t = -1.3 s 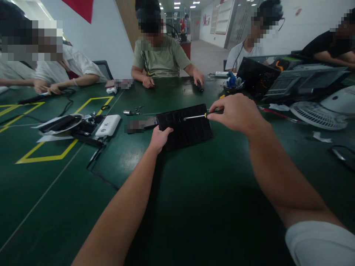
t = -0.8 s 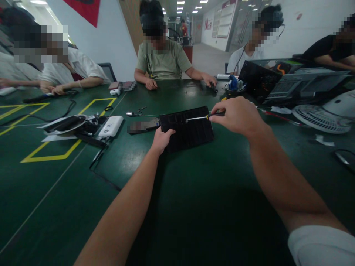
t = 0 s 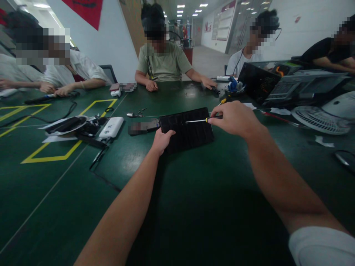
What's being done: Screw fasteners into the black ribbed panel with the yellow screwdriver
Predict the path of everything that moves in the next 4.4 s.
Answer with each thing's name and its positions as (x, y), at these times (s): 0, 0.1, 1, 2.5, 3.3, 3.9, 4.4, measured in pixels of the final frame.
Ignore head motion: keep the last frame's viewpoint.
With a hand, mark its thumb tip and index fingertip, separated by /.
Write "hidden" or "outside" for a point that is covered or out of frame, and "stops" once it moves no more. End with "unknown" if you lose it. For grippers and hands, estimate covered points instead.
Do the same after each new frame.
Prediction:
black ribbed panel: (186, 130) (186, 130) (186, 130) (186, 130) (189, 130) (216, 122) (262, 115)
yellow and black screwdriver: (208, 120) (208, 120) (208, 121) (232, 102) (276, 131) stops
small silver screw: (186, 123) (186, 122) (187, 122) (186, 123) (186, 123) (215, 116) hidden
left hand: (175, 132)/(172, 129) (175, 132)/(172, 130) (175, 132)/(172, 130) (175, 132)/(173, 130) (177, 131)/(175, 128) (183, 130)/(185, 129) (181, 130)/(183, 129)
right hand: (209, 119)/(211, 119) (209, 119)/(211, 121) (209, 121)/(213, 122) (236, 105)/(237, 109) (243, 127)/(251, 118) (205, 138)/(204, 130) (251, 127)/(254, 115)

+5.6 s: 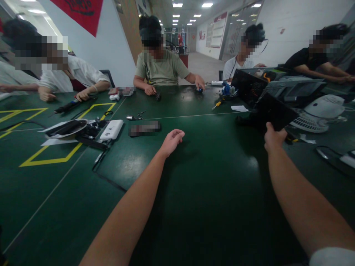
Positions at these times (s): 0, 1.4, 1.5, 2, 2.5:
black ribbed panel: (275, 113) (279, 121) (279, 122) (219, 118) (185, 123)
left hand: (183, 133)/(184, 135) (185, 134)/(184, 135) (185, 134)/(184, 135) (187, 134)/(183, 126) (186, 129)/(183, 126)

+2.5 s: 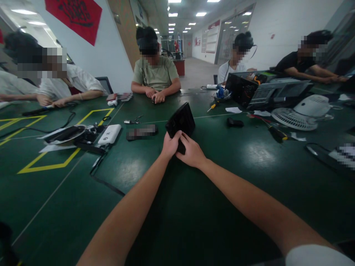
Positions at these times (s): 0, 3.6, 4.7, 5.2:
black ribbed panel: (181, 126) (185, 156) (178, 175) (161, 182)
left hand: (182, 131)/(179, 128) (165, 143)/(165, 141) (168, 148)/(174, 142) (176, 149)/(183, 142)
right hand: (177, 151)/(174, 131) (184, 145)/(186, 146) (179, 153)/(173, 136) (177, 163)/(179, 151)

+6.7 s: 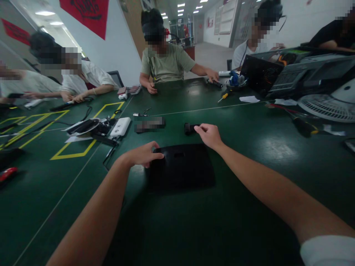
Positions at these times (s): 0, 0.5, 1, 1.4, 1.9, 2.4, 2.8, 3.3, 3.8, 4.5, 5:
small black plastic bracket: (191, 129) (191, 129) (192, 128) (188, 129) (194, 125) (190, 138) (184, 148) (184, 153) stops
left hand: (164, 157)/(160, 152) (168, 152)/(160, 151) (171, 123)/(167, 126) (167, 124)/(164, 127) (166, 124)/(164, 127) (166, 123)/(164, 127) (165, 123)/(164, 127) (165, 123)/(164, 127) (165, 124)/(164, 127) (164, 114)/(162, 118) (187, 145)/(182, 134)
right hand: (196, 126)/(199, 135) (206, 121)/(207, 123) (194, 131)/(193, 120) (191, 133)/(190, 123) (195, 123)/(195, 122) (188, 144)/(191, 137) (184, 156)/(186, 149) (183, 160)/(183, 154) (181, 161)/(183, 157) (208, 125)/(208, 120) (200, 127)/(199, 125)

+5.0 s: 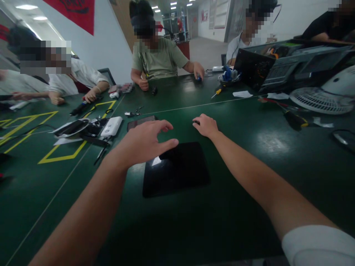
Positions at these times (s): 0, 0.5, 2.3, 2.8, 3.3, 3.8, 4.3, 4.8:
black ribbed panel: (176, 168) (176, 168) (183, 154) (185, 148) (185, 137) (186, 141) (182, 139) (182, 136)
small black plastic bracket: (173, 153) hidden (170, 132) hidden hidden hidden hidden hidden
left hand: (176, 143)/(172, 133) (183, 159)/(179, 152) (175, 135)/(173, 138) (169, 126)/(172, 136) (178, 131)/(184, 130) (164, 136)/(170, 139) (160, 131)/(162, 132) (166, 133)/(164, 129)

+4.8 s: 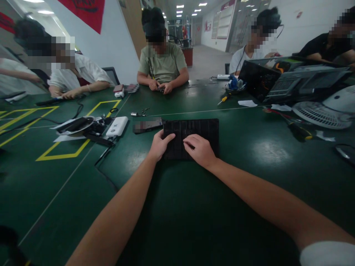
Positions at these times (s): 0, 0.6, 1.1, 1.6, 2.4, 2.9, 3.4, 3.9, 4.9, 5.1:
black ribbed panel: (191, 140) (191, 140) (191, 140) (191, 140) (190, 139) (186, 135) (185, 135) stops
yellow and black screwdriver: (296, 131) (296, 131) (296, 131) (296, 131) (296, 131) (297, 126) (249, 122) (216, 134) (206, 136) (206, 136)
small silver screw: hidden (192, 126) (185, 132) (185, 132) (187, 126) (187, 126) (187, 126) (187, 126) (185, 123) (185, 124)
right hand: (185, 143)/(180, 145) (196, 126)/(195, 122) (192, 133)/(192, 129) (192, 131)/(192, 128) (279, 129)/(296, 124) (289, 132)/(301, 127) (248, 127)/(252, 124) (217, 138)/(217, 136) (209, 141)/(209, 139) (209, 142)/(209, 139)

